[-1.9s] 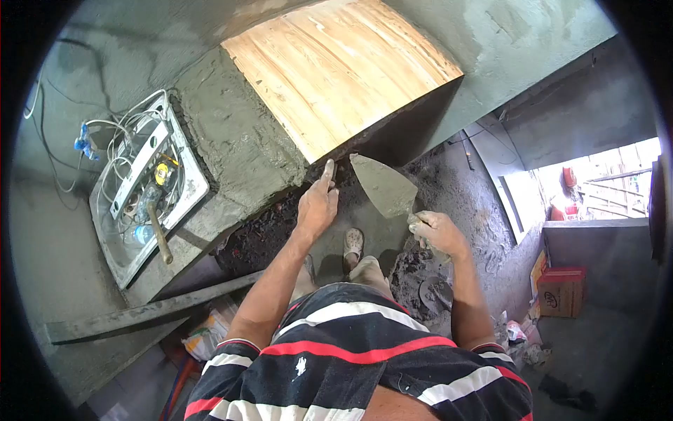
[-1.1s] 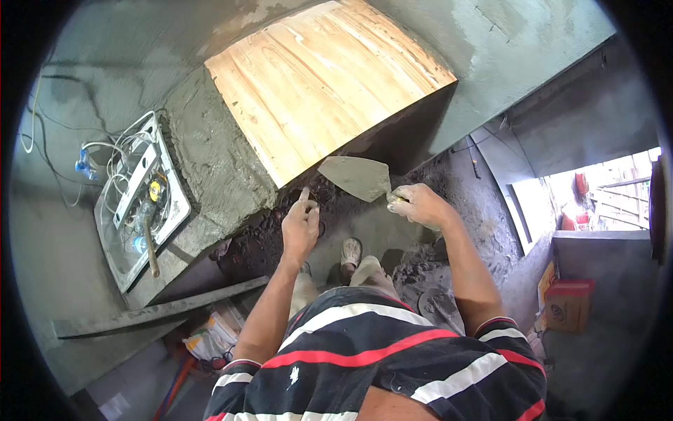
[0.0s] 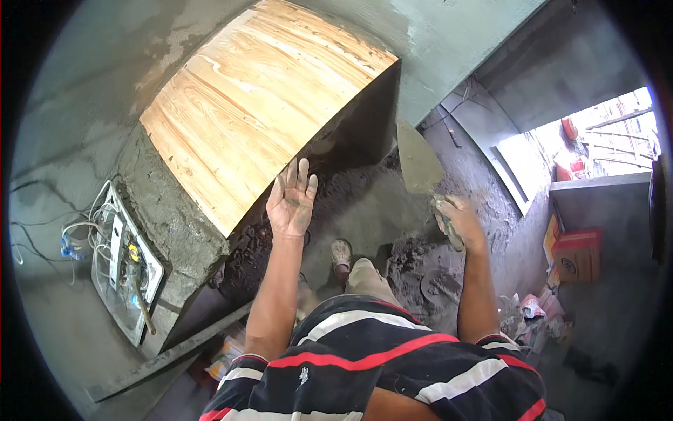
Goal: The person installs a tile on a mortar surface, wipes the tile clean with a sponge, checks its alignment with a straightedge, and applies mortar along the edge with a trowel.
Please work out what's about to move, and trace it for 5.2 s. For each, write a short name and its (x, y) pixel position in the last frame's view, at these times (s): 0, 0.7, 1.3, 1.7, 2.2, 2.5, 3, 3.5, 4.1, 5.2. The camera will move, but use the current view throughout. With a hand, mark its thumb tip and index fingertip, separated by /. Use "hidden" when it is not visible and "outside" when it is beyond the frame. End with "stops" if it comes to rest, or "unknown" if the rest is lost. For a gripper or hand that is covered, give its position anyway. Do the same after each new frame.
pointed trowel with yellow handle: (424, 172) (463, 210) (481, 199) (473, 179) (467, 146) (453, 166) (460, 170) (456, 156) (424, 122) (423, 118)
left hand: (274, 176)/(289, 162) (345, 121)/(349, 106) (384, 79)/(386, 73) (393, 69)/(394, 65) (355, 54)/(356, 54) (335, 19)/(330, 17) (355, 25)/(352, 27) (374, 33)/(370, 36) (389, 39)/(386, 43) (441, 105)/(438, 106)
right hand: (439, 204)/(437, 212) (469, 241)/(465, 251) (484, 227)/(477, 234) (478, 210)/(477, 221) (480, 190)/(472, 192) (467, 205)/(465, 212) (468, 206)/(467, 216) (465, 191)/(464, 200) (433, 150)/(436, 161) (428, 135)/(430, 145)

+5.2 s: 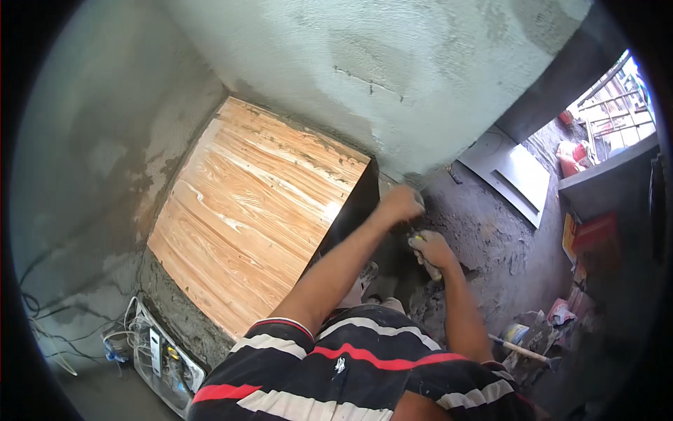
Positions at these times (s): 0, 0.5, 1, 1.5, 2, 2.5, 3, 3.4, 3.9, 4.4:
pointed trowel with yellow handle: (405, 223) hidden hidden hidden hidden (439, 327) (443, 324) (446, 321) (450, 317) (449, 308)
left hand: (420, 210)/(419, 208) (460, 295)/(461, 287) (267, 128)/(266, 125) (270, 120)/(272, 116) (305, 132)/(301, 133) (429, 212)/(437, 204) (417, 257)/(417, 237) (234, 114)/(234, 111) (231, 104)/(231, 106) (253, 114)/(253, 114)
right hand: (411, 242)/(416, 249) (438, 367)/(439, 366) (443, 350)/(443, 349) (450, 329)/(451, 329) (441, 336)/(442, 337) (444, 332)/(443, 331) (436, 365)/(437, 365) (446, 348)/(448, 347) (450, 341)/(452, 340) (451, 332)/(452, 331)

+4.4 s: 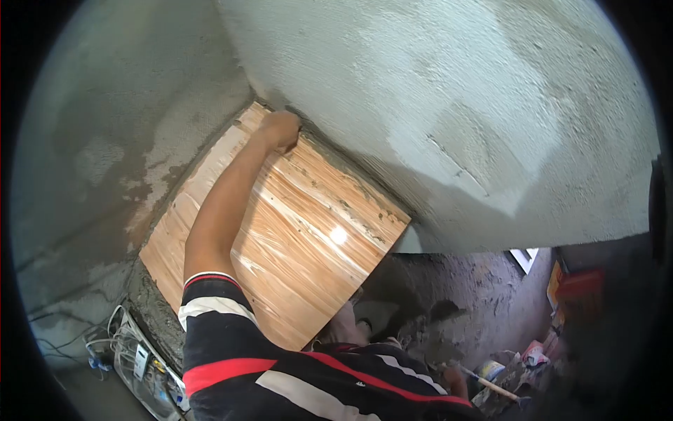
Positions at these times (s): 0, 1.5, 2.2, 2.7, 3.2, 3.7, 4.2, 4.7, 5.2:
pointed trowel with yellow handle: (442, 353) (401, 272) (375, 243) (386, 244) (393, 242) (389, 246) (385, 240) (384, 238) (426, 318)
left hand: (286, 136)/(285, 135) (153, 284)/(149, 279) (152, 243)/(144, 239) (157, 239)/(140, 237) (157, 240)/(140, 236) (162, 231)/(150, 219) (164, 229)/(146, 226) (163, 230)/(144, 227) (215, 215)/(204, 209)
right hand: (441, 374)/(442, 373) (379, 286)/(386, 291) (365, 275)/(373, 276) (364, 274)/(370, 282) (368, 273)/(373, 282) (372, 277)/(379, 277) (368, 273)/(373, 273) (367, 273)/(373, 274) (427, 332)/(438, 331)

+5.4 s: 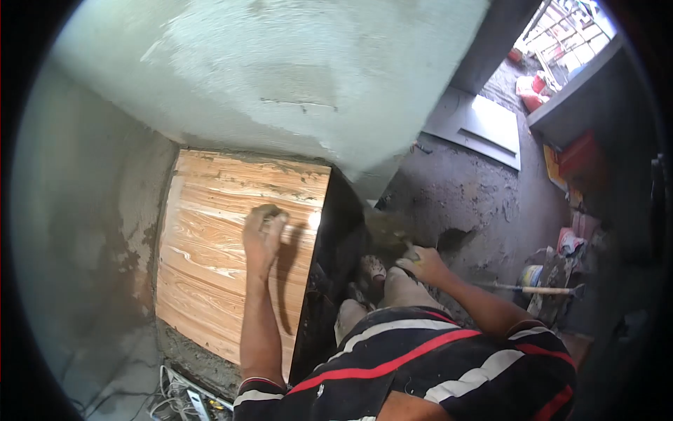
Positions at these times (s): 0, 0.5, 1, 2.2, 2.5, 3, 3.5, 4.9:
pointed trowel with yellow handle: (391, 234) (287, 279) (236, 365) (245, 420) (239, 416) (219, 418) outside hidden
left hand: (283, 216)/(276, 211) (318, 273)/(322, 260) (270, 353)/(268, 342) outside outside (313, 419)/(314, 417) (332, 414)/(329, 414) (496, 354)/(493, 348)
right hand: (400, 263)/(410, 258) (327, 305)/(324, 287) (287, 360)/(277, 347) (240, 413)/(242, 403) (234, 411)/(231, 393) (244, 417)/(240, 400) (382, 413)/(384, 399) (555, 400)/(553, 399)

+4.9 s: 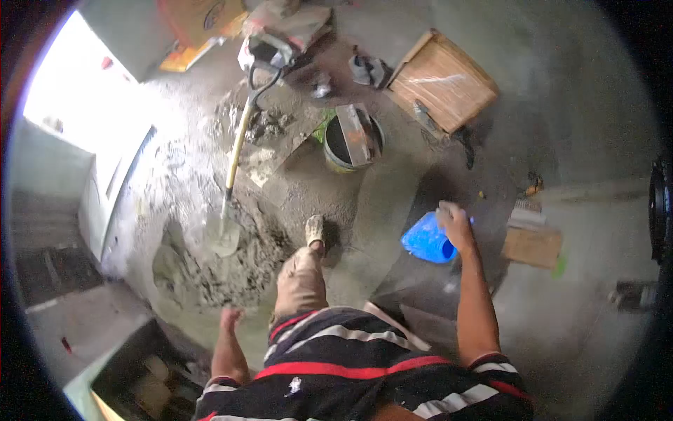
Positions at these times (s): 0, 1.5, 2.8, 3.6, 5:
rectangular plastering float: (355, 134) (360, 113) (340, 96) (332, 107) (332, 107)
blue sponge: (424, 114) (424, 114) (424, 77) (361, 107) (375, 138)
left hand: (248, 308)/(242, 304) (356, 125)/(351, 128) (344, 89)/(340, 89) (350, 139)/(352, 141) (356, 142)/(357, 135)
right hand: (438, 210)/(438, 207) (447, 99)/(447, 101) (402, 65)/(400, 66) (353, 107)/(353, 110) (355, 141)/(352, 138)

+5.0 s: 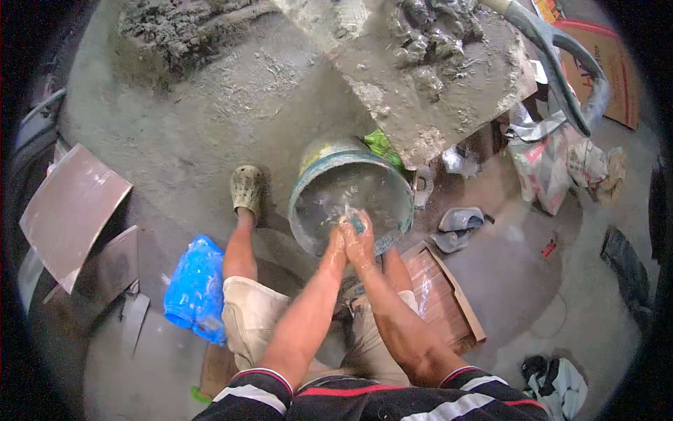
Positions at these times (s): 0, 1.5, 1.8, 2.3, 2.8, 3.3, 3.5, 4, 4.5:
blue sponge: (355, 222) (131, 372) hidden hidden hidden hidden hidden hidden hidden
left hand: (343, 214)/(357, 216) (117, 336)/(146, 308) unknown
right hand: (342, 223)/(351, 214) outside/(92, 399) unknown

